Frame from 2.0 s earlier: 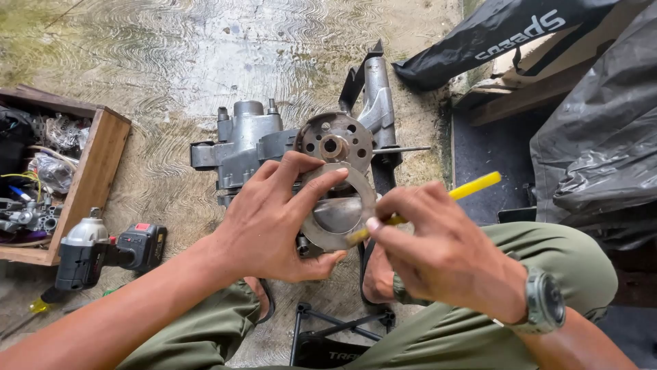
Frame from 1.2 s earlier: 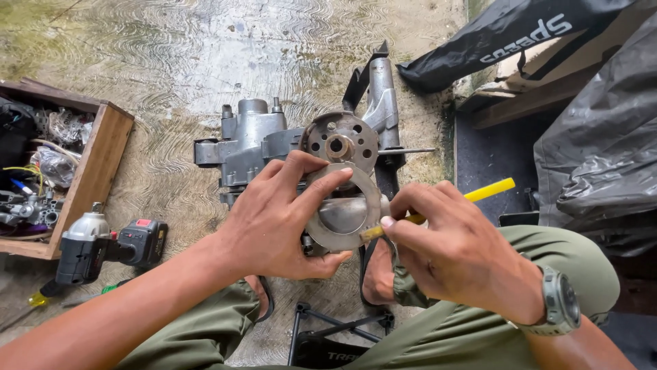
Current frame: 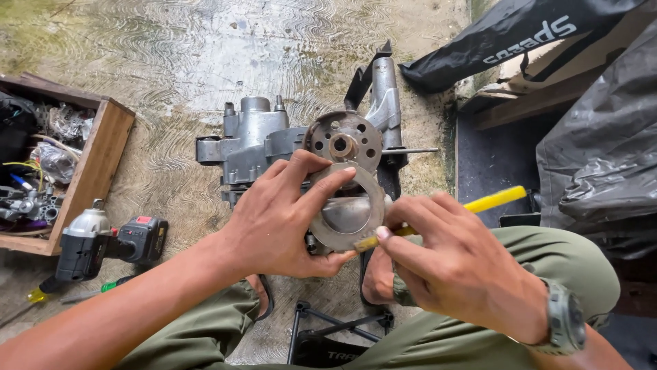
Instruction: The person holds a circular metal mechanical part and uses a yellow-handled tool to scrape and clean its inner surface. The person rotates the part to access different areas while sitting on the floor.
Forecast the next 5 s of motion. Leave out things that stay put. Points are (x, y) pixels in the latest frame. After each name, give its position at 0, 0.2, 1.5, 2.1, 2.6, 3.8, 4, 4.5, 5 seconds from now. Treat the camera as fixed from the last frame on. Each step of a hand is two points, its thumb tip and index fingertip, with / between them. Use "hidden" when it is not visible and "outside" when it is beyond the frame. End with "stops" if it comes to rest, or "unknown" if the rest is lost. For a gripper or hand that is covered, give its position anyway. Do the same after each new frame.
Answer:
right hand: (398, 239)/(393, 243) (393, 236)/(381, 236) (398, 240)/(393, 240) (405, 233)/(393, 235) (393, 235)/(386, 235) (399, 236)/(387, 237) (398, 243)/(386, 240) (397, 234)/(391, 234) (385, 247)/(388, 239)

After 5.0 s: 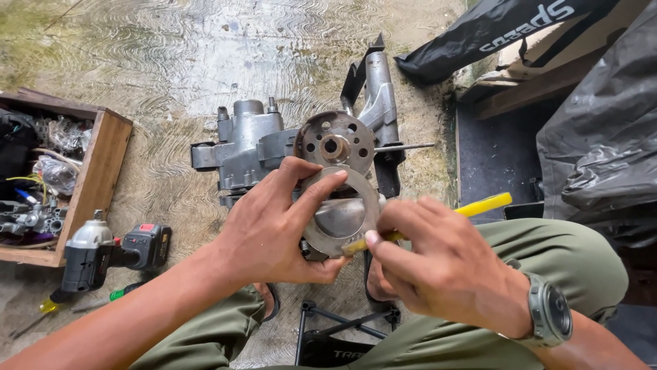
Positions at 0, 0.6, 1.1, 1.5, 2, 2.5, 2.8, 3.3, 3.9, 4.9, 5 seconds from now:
flat metal ring: (339, 211) (338, 211) (337, 210) (335, 198) (345, 171) (354, 170) (378, 156) (395, 145) (390, 156) (415, 83) (399, 89)
yellow-handled wire brush: (426, 223) (432, 211) (433, 209) (423, 199) (437, 168) (454, 161) (485, 143) (505, 124) (485, 139) (514, 78) (500, 75)
left hand: (342, 257)/(340, 171) (346, 256)/(341, 171) (347, 254)/(341, 172) (338, 244)/(341, 162) (359, 241)/(345, 138) (387, 213)/(323, 138) (419, 195)/(339, 114) (434, 182)/(352, 108) (429, 196)/(353, 113) (317, 3)/(398, 36) (332, 21)/(426, 65)
right hand: (378, 250)/(380, 241) (388, 227)/(389, 230) (391, 226)/(388, 226) (385, 218)/(382, 218) (399, 193)/(391, 190) (407, 190)/(412, 192) (439, 187)/(441, 184) (461, 158)/(460, 174) (445, 178)/(442, 183) (472, 78)/(470, 55) (457, 80)/(457, 62)

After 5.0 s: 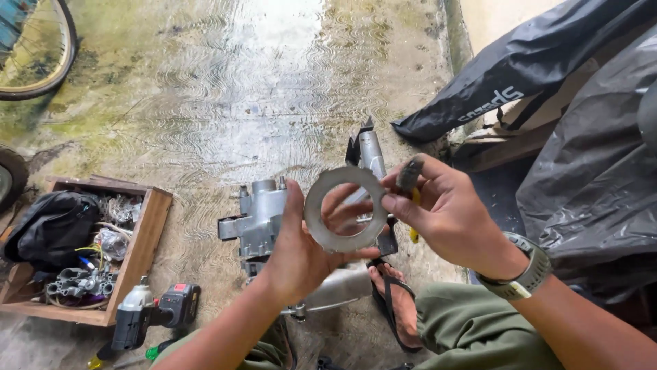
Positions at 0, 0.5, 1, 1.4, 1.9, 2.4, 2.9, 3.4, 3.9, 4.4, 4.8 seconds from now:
flat metal ring: (346, 209) (324, 206) (315, 213) (316, 217) (315, 213) (314, 211) (314, 210) (315, 211) (315, 212) (319, 214) (322, 215)
yellow-handled wire brush: (413, 197) (399, 185) (381, 205) (373, 221) (374, 213) (376, 207) (379, 212) (370, 225) (376, 224) (375, 228) (371, 231)
left hand: (291, 183)/(372, 181) (278, 176)/(348, 168) (279, 182)/(337, 165) (280, 188)/(335, 173) (277, 183)/(336, 167) (275, 182)/(333, 164) (275, 183)/(330, 161) (280, 183)/(333, 163) (278, 185)/(334, 162) (284, 189)/(330, 162) (286, 190)/(333, 161)
right hand: (384, 201)/(384, 188) (383, 212)/(379, 185) (352, 226)/(349, 231) (347, 244)/(343, 248) (344, 232)/(340, 234) (347, 228)/(344, 230) (351, 235)/(342, 232) (341, 241)/(336, 244) (346, 241)/(340, 245) (345, 245)/(343, 254) (343, 249)/(341, 258)

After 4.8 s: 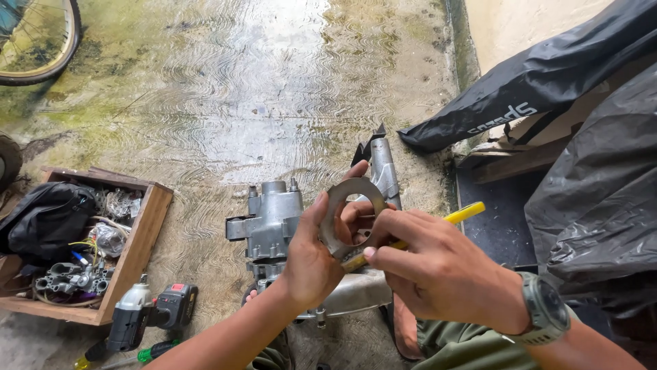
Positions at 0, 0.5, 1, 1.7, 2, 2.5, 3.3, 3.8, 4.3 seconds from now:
flat metal ring: (354, 219) (358, 222) (361, 228) (362, 231) (364, 235) (367, 242) (364, 253) stops
left hand: (320, 192)/(366, 165) (329, 192)/(373, 167) (335, 197)/(382, 177) (338, 198)/(383, 177) (341, 202)/(388, 183) (345, 206)/(396, 195) (349, 215)/(400, 213) (346, 210)/(395, 210) (349, 209)/(401, 214)
right hand: (382, 254)/(379, 264) (383, 258)/(380, 268) (380, 262)/(375, 269) (382, 268)/(381, 279) (384, 267)/(381, 276) (387, 261)/(378, 266) (382, 259)/(377, 257) (380, 256)/(370, 250) (382, 260)/(373, 259)

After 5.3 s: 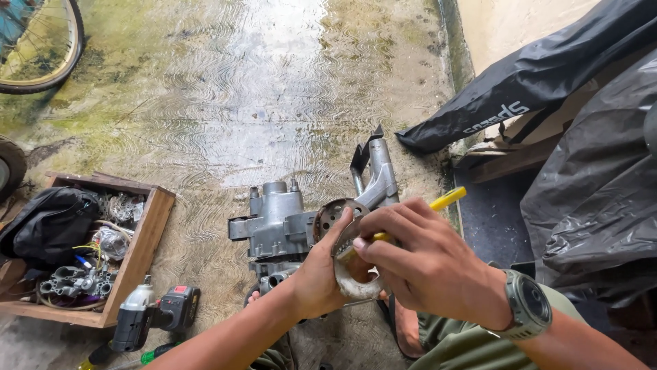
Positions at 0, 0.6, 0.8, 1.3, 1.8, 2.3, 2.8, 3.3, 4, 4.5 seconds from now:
yellow-handled wire brush: (401, 224) (399, 216) (395, 225) (395, 226) (399, 221) (400, 224) (402, 224) (404, 225) (403, 223) (398, 237)
left hand: (351, 205)/(401, 240) (365, 216)/(388, 243) (366, 213)/(406, 235) (359, 215)/(386, 254) (366, 224)/(385, 245) (368, 224)/(379, 256) (367, 224)/(384, 257) (366, 223)/(381, 263) (365, 221)/(390, 255) (363, 220)/(391, 254)
right hand: (373, 252)/(366, 254) (374, 248)/(358, 252) (362, 263)/(364, 264) (358, 273)/(358, 261) (376, 258)/(360, 257) (374, 253)/(361, 259) (381, 247)/(363, 251) (381, 241)/(366, 247) (375, 243)/(368, 242) (368, 261)/(360, 258)

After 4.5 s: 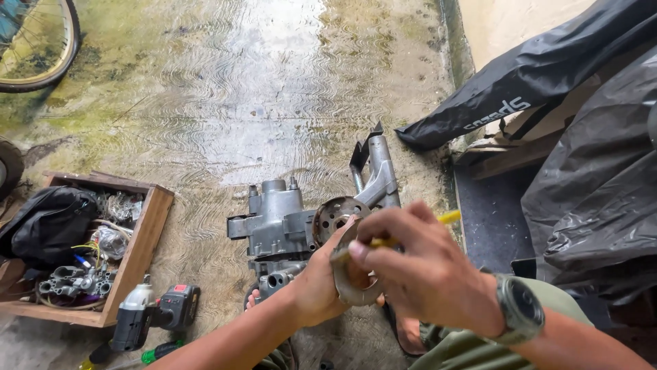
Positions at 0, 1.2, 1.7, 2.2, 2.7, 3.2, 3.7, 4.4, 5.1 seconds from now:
flat metal ring: (360, 261) (358, 264) (358, 261) (357, 258) (359, 255) (358, 253) stops
left hand: (362, 219)/(391, 254) (362, 222)/(375, 264) (361, 222)/(363, 262) (362, 219)/(388, 250) (346, 215)/(402, 248) (345, 213)/(382, 255) (342, 209)/(368, 238) (343, 210)/(395, 231) (344, 209)/(388, 237)
right hand: (368, 261)/(359, 258) (369, 246)/(367, 245) (369, 244)/(371, 246) (364, 256)/(369, 263) (363, 256)/(366, 258) (368, 242)/(371, 250) (369, 236)/(368, 229) (366, 258)/(367, 253) (369, 237)/(375, 240)

